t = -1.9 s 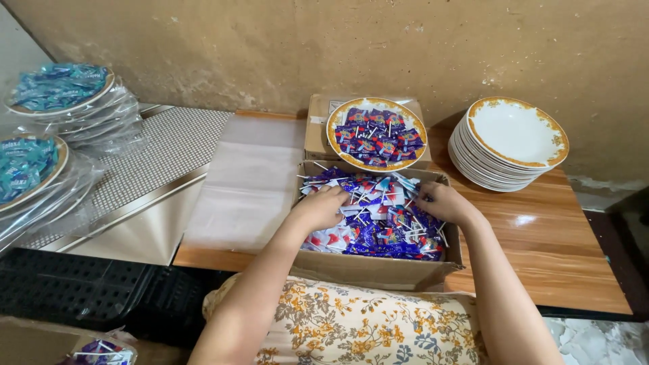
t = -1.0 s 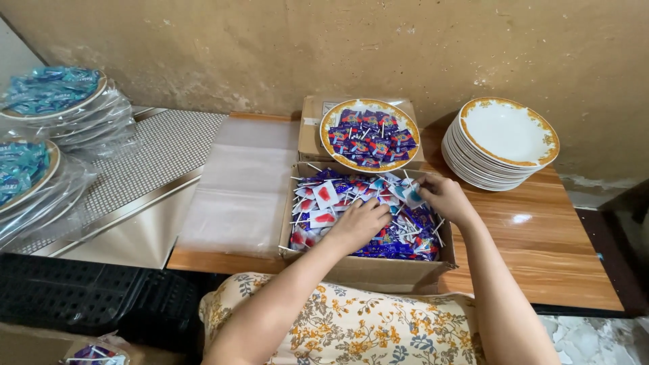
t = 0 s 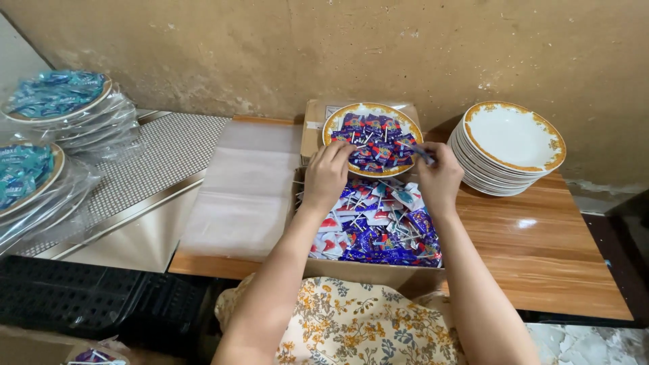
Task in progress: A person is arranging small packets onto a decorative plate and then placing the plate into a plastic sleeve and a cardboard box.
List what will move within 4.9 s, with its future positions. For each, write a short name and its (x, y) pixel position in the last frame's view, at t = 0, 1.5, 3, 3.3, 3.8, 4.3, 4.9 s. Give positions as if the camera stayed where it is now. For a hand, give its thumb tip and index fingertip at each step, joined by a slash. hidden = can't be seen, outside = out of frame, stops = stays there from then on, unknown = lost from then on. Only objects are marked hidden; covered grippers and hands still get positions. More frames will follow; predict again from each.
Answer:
purple lollipop packet: hidden hidden (374, 207) (360, 193) (350, 178) (352, 177) (367, 181)
purple lollipop packet: hidden (413, 200) (418, 191) (414, 191) (395, 190) (397, 186) (393, 182)
left hand: (347, 156)/(356, 149) (340, 193)/(341, 191) (364, 233)/(372, 224) (370, 196)/(363, 185) (348, 168)/(337, 178) (353, 174)/(336, 183) (358, 179)/(350, 175)
right hand: (416, 158)/(418, 148) (403, 208)/(405, 196) (414, 201)/(416, 190) (416, 202)/(414, 187) (400, 196)/(401, 186) (401, 190)/(407, 182) (395, 185)/(397, 180)

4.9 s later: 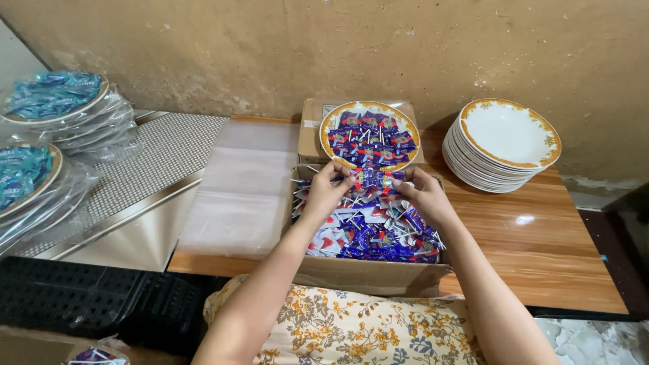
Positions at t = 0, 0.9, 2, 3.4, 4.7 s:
purple lollipop packet: (364, 179) (356, 150) (355, 139) hidden hidden
purple lollipop packet: (390, 180) (382, 152) (386, 141) hidden hidden
left hand: (355, 178)/(348, 174) (352, 153)/(351, 143) (348, 147)/(355, 142) (350, 216)/(351, 216) (375, 216)/(375, 218)
right hand: (392, 184)/(394, 179) (393, 151)/(389, 143) (390, 146)/(388, 138) (399, 228)/(397, 215) (422, 244)/(421, 233)

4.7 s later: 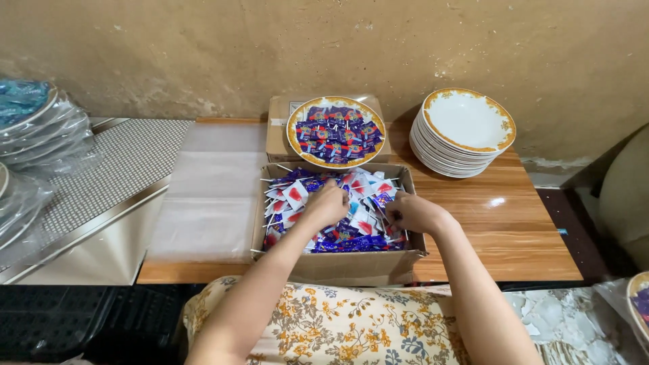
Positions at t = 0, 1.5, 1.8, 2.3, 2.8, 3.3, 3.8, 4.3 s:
blue lollipop in purple and white packet: hidden (302, 142) (308, 124) (315, 123) (317, 130) (317, 127) (317, 129) hidden
purple lollipop packet: hidden (375, 142) (363, 124) (353, 120) (353, 127) (356, 127) (356, 129) hidden
left hand: (346, 209)/(346, 210) (297, 146)/(294, 136) (306, 137)/(307, 126) (316, 132)/(318, 125) (314, 136)/(322, 129) (308, 135)/(323, 128) (304, 152)/(312, 149) (313, 206)/(315, 207)
right hand: (392, 231)/(392, 221) (374, 142)/(386, 132) (373, 129)/(369, 120) (367, 120)/(359, 115) (360, 132)/(356, 125) (368, 131)/(366, 126) (386, 154)/(384, 150) (379, 221)/(390, 205)

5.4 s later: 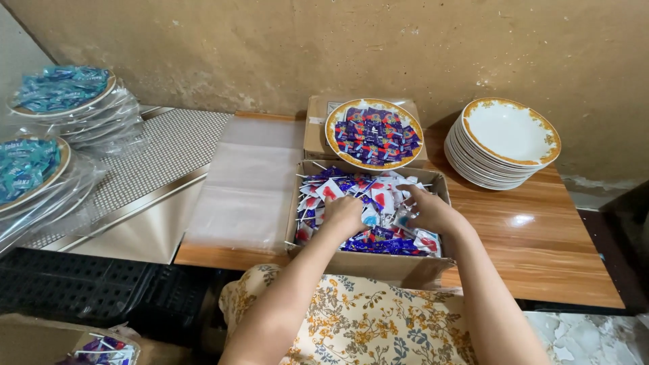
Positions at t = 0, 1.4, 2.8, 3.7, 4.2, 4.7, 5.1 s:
clear plastic sleeve: (402, 102) (402, 102) (402, 102) (402, 102) (402, 102) (393, 98) (360, 98)
purple lollipop packet: hidden (366, 167) (367, 121) (355, 123) hidden hidden hidden
blue lollipop in purple and white packet: (405, 218) (403, 167) (389, 123) (396, 126) hidden hidden hidden
left hand: (367, 228)/(357, 217) (364, 176)/(367, 168) (361, 125)/(365, 121) (346, 122)/(350, 117) (332, 114)/(328, 105) (332, 112)/(333, 108) (335, 120)/(334, 116)
right hand: (408, 227)/(400, 188) (403, 168)/(408, 158) (395, 126)/(396, 118) (405, 132)/(403, 126) (416, 135)/(421, 131) (407, 138)/(414, 132) (411, 144)/(421, 139)

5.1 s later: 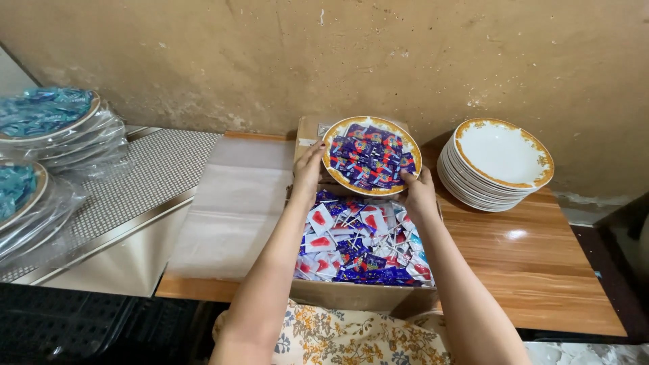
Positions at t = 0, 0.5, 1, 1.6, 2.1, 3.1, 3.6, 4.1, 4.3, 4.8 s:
clear plastic sleeve: (350, 121) (356, 119) (354, 116) (362, 118) (354, 120) (351, 123) (351, 128) (365, 128) (364, 130) (362, 135)
left hand: (324, 145)/(323, 140) (343, 171)/(332, 161) (338, 168)/(328, 153) (352, 165)/(338, 154) (342, 177)/(327, 156) (321, 161)/(318, 164) (319, 161)/(320, 152) (335, 162)/(337, 155) (331, 163)/(335, 156) (324, 168)/(323, 165)
right hand: (403, 168)/(413, 162) (399, 179)/(413, 180) (411, 171)/(416, 170) (392, 176)/(406, 181) (385, 177)/(393, 183) (367, 187)/(370, 191) (396, 175)/(399, 176) (388, 175)/(397, 168) (380, 175)/(388, 169) (391, 180)/(407, 167)

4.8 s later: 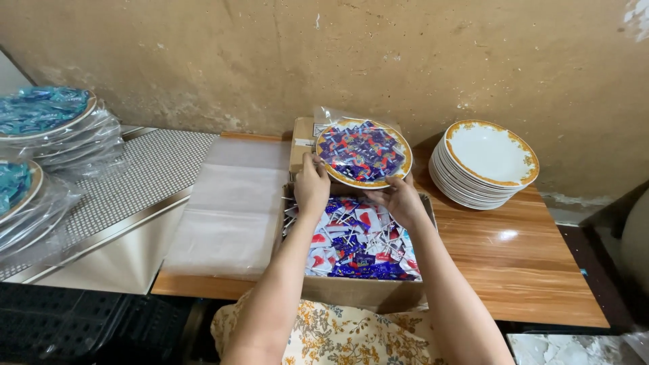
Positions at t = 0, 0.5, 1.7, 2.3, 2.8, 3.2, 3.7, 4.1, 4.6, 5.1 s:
gold-rimmed plate of purple lollipops: (363, 153) (372, 146) (381, 142) (361, 145) stops
clear plastic sleeve: (358, 135) (371, 145) (375, 167) (361, 181) (367, 183) (360, 184) (359, 186) stops
left hand: (321, 166)/(320, 164) (343, 176)/(342, 173) (330, 197)/(323, 178) (322, 206)/(323, 190) (321, 191)/(318, 173) (312, 190)/(311, 174) (312, 181)/(312, 187) stops
right hand: (385, 178)/(401, 166) (380, 169)/(411, 163) (389, 166)/(415, 164) (374, 171)/(393, 159) (367, 220)/(367, 217) (332, 255)/(331, 254) (408, 185)/(416, 189) (410, 203)/(411, 202) (414, 219)/(418, 213) (409, 195)/(411, 204)

